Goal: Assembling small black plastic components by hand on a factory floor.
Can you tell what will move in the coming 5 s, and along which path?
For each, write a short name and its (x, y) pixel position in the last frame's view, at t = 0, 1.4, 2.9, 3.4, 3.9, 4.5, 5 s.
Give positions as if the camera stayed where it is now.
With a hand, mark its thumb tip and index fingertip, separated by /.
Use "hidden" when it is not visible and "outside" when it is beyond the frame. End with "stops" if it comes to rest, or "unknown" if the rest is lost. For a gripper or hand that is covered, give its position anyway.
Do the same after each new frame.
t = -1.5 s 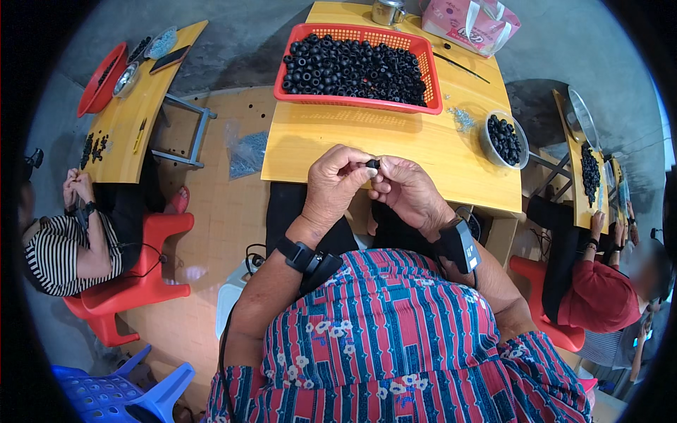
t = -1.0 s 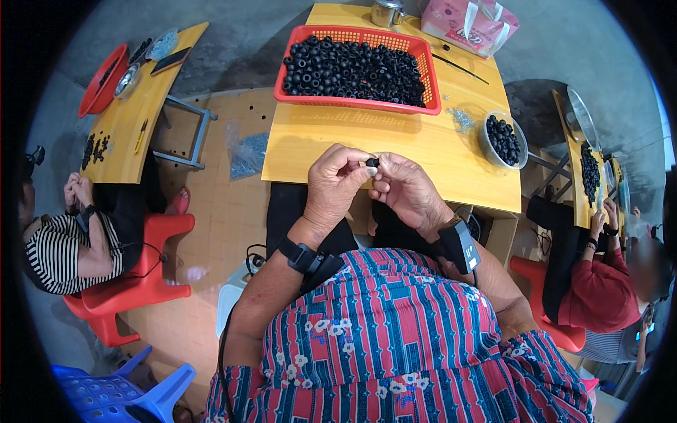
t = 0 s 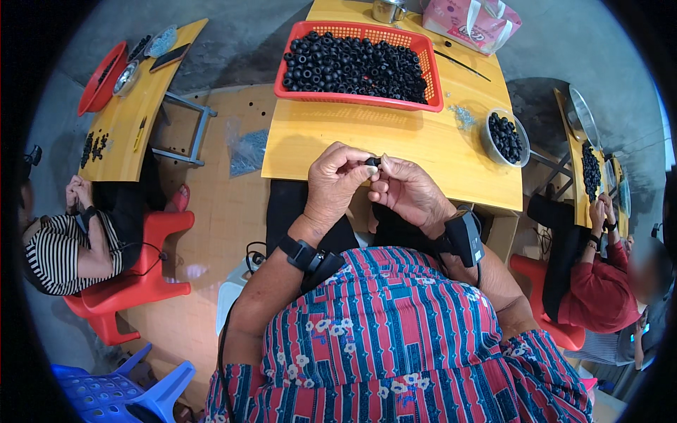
black plastic cap assembly: (372, 162) (380, 161) (376, 159) (376, 161) (373, 162) (383, 157) (391, 156)
left hand: (373, 169)/(371, 160) (375, 170)/(377, 151) (368, 166)/(372, 154) (372, 169)/(376, 153) (381, 165)/(382, 150) (375, 155)/(385, 149) (370, 152)/(385, 148)
right hand: (387, 156)/(375, 166) (383, 167)/(374, 160) (390, 153)/(375, 161) (389, 156)/(376, 165) (379, 163)/(369, 168) (395, 155)/(381, 162) (405, 149)/(386, 158)

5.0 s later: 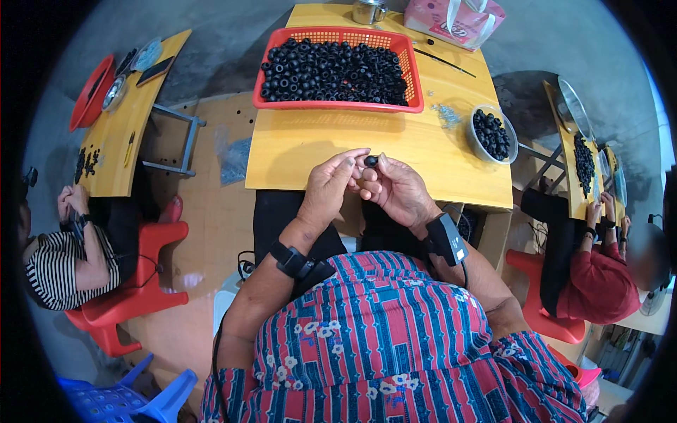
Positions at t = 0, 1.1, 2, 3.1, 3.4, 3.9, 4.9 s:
round black plastic cap: hidden hidden hidden hidden hidden (347, 135) (356, 160)
left hand: (351, 158)/(366, 152) (354, 175)/(364, 162) (360, 182)/(370, 169) (362, 176)/(371, 164) (360, 171)/(367, 161) (265, 150)/(259, 136) (350, 167)/(353, 154)
right hand: (385, 153)/(367, 163) (494, 140)/(498, 131) (379, 101)/(369, 91) (364, 94)/(362, 92) (368, 93)/(372, 84) (355, 133)/(343, 129) (365, 149)/(356, 169)

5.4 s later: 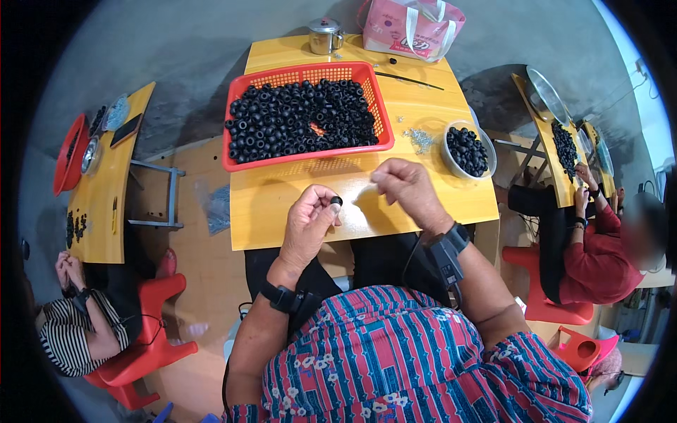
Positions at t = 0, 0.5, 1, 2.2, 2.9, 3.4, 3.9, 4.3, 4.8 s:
round black plastic cap: (336, 201) (335, 207) (330, 205) (334, 201) (333, 206) (342, 213) (347, 215) (340, 214) (337, 210)
small translucent blue disc: hidden hidden hidden (387, 173) (412, 80) (390, 64) (384, 58) (377, 60) hidden
left hand: (337, 206)/(336, 201) (336, 214)/(334, 206) (333, 208)/(330, 205) (335, 205)/(333, 199) (333, 212)/(333, 206) (341, 220)/(341, 213) (346, 224)/(346, 214) (340, 224)/(339, 212) (337, 218)/(335, 210)
right hand: (374, 176)/(374, 184) (397, 144)/(397, 140) (393, 144)/(392, 140) (391, 178)/(386, 175) (414, 82)/(410, 86) (392, 65)/(389, 66) (386, 63)/(383, 57) (378, 61)/(378, 60) (417, 53)/(415, 52)

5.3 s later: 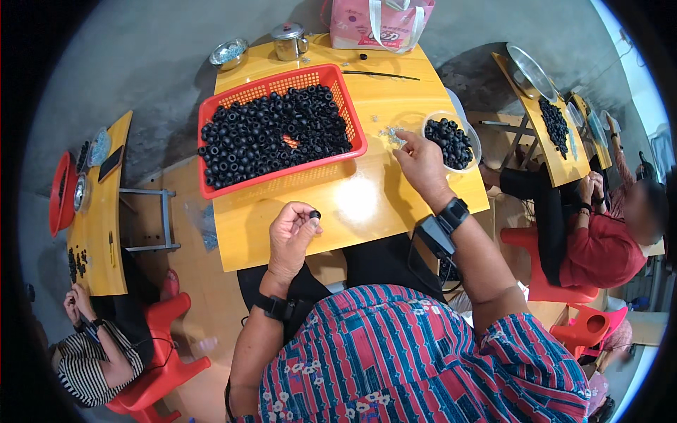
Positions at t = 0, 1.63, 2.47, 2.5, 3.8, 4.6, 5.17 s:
tiny clear disc: hidden (390, 155) (371, 171) (360, 176) hidden hidden hidden
right hand: (400, 151)/(399, 137) (396, 155)/(395, 155) (379, 173)/(378, 171) (372, 177)/(370, 175) (325, 205)/(323, 204) (326, 157)/(319, 151) (329, 140)/(322, 137)

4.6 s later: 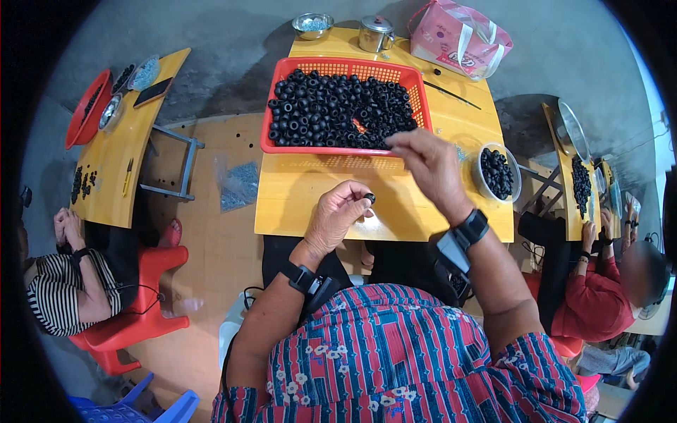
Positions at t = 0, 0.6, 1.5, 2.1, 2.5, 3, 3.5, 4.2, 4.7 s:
small black plastic insert ring: hidden hidden (387, 182) (386, 187) (386, 186) (378, 190) (378, 191) (379, 196) (375, 195)
right hand: (399, 151)/(395, 143) (393, 137)/(387, 133) (391, 192)/(386, 175) (387, 194)/(389, 184) (387, 192)/(383, 178) (383, 192)/(377, 183) (381, 195)/(377, 186) (381, 199)/(376, 194) (381, 200)/(373, 191)

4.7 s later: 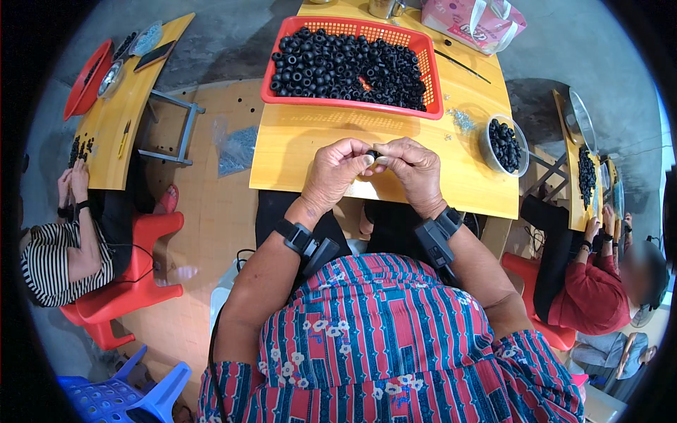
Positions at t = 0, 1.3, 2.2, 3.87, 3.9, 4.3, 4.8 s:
left hand: (369, 159)/(374, 155) (369, 159)/(372, 153) (375, 163)/(379, 146) (373, 163)/(380, 147) (375, 163)/(382, 147) (378, 171)/(386, 160) (380, 170)/(382, 156)
right hand: (384, 159)/(376, 149) (385, 151)/(375, 144) (384, 153)/(375, 161) (502, 137)/(506, 129) (495, 131)/(498, 123) (394, 91)/(386, 86) (353, 104)/(345, 90)

